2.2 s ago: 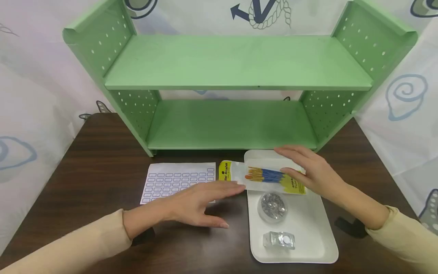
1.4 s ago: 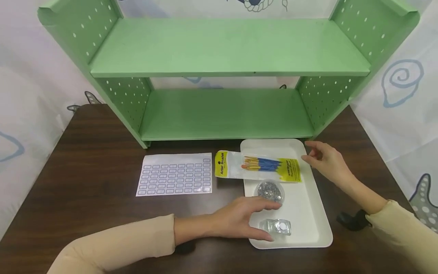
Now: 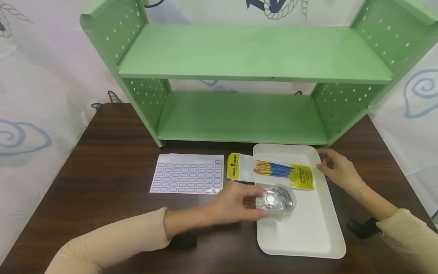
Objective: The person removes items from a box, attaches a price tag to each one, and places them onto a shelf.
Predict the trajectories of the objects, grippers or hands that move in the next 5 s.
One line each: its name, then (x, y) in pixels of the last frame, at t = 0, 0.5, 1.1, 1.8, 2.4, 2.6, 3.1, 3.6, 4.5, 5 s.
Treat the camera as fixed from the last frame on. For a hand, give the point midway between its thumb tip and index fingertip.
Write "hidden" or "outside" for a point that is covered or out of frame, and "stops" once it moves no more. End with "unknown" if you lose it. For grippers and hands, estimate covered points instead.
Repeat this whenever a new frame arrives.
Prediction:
clear glass perfume bottle: (271, 204) (210, 194) (198, 199) (196, 201) stops
left hand: (261, 209) (204, 196) (192, 200) (189, 203) (180, 182) (161, 164) (151, 161) stops
right hand: (311, 157) (311, 157) (311, 158) (311, 158) (311, 157) (311, 158) (311, 158) (311, 157) (295, 147) (229, 154)

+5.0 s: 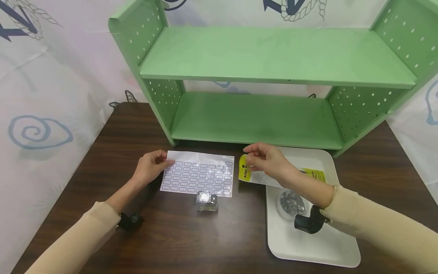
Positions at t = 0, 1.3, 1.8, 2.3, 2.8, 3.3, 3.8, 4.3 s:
small blue-bordered price sticker: (229, 164) (232, 157) stops
right hand: (241, 155) (230, 158) (229, 157) (230, 157) stops

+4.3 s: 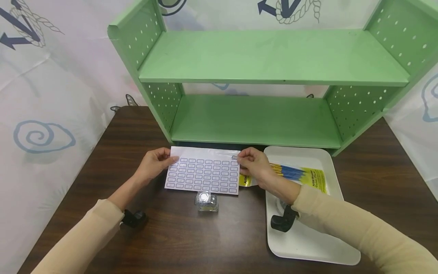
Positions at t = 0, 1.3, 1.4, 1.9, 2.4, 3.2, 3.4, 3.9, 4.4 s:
small blue-bordered price sticker: (235, 158) (235, 160) (235, 161) (230, 170) (223, 186) (205, 211) (205, 211) (206, 209) (208, 205)
left hand: (170, 159) (176, 155) (187, 156) (217, 169) (212, 188) (195, 214) (195, 212) (195, 210) (197, 205)
right hand: (232, 157) (233, 161) (233, 161) (228, 169) (221, 187) (205, 212) (205, 211) (205, 210) (206, 205)

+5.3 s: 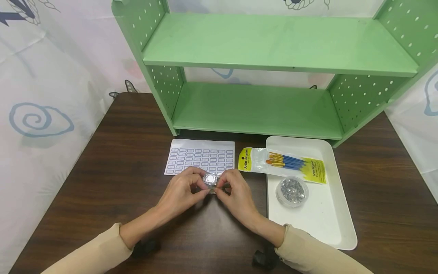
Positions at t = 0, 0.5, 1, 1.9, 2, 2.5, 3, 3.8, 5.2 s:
clear glass perfume bottle: (211, 183) (212, 183) (212, 183) (212, 185) (211, 185) (211, 186) (211, 186) (229, 152) (358, 32)
small blue-bordered price sticker: (212, 190) (212, 190) (212, 189) hidden hidden hidden hidden hidden (363, 28)
left hand: (201, 191) (201, 190) (200, 187) (202, 183) (202, 183) (201, 184) (201, 186) (220, 149) (349, 20)
right hand: (212, 189) (212, 186) (213, 185) (330, 104) (377, 87) (399, 90) (387, 90) stops

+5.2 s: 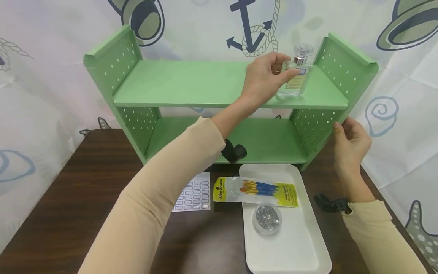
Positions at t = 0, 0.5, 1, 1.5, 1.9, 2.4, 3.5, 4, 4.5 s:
left hand: (288, 66) (289, 68) (291, 67) (288, 64) (274, 70) (238, 139) (255, 204) (261, 207) (264, 211)
right hand: (330, 119) (331, 120) (331, 119) (331, 119) (330, 120) (340, 126) (299, 175) (296, 178) (296, 179)

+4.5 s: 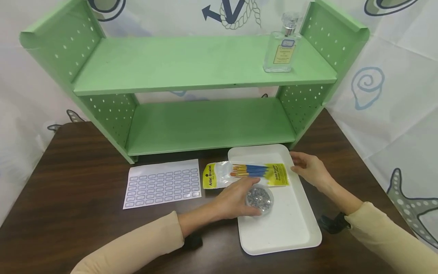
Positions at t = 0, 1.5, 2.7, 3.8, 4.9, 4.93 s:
round clear tub of metal tacks: (259, 200) (251, 194) (174, 217) stops
left hand: (254, 195) (246, 194) (168, 215) (165, 219) (123, 174) (123, 173)

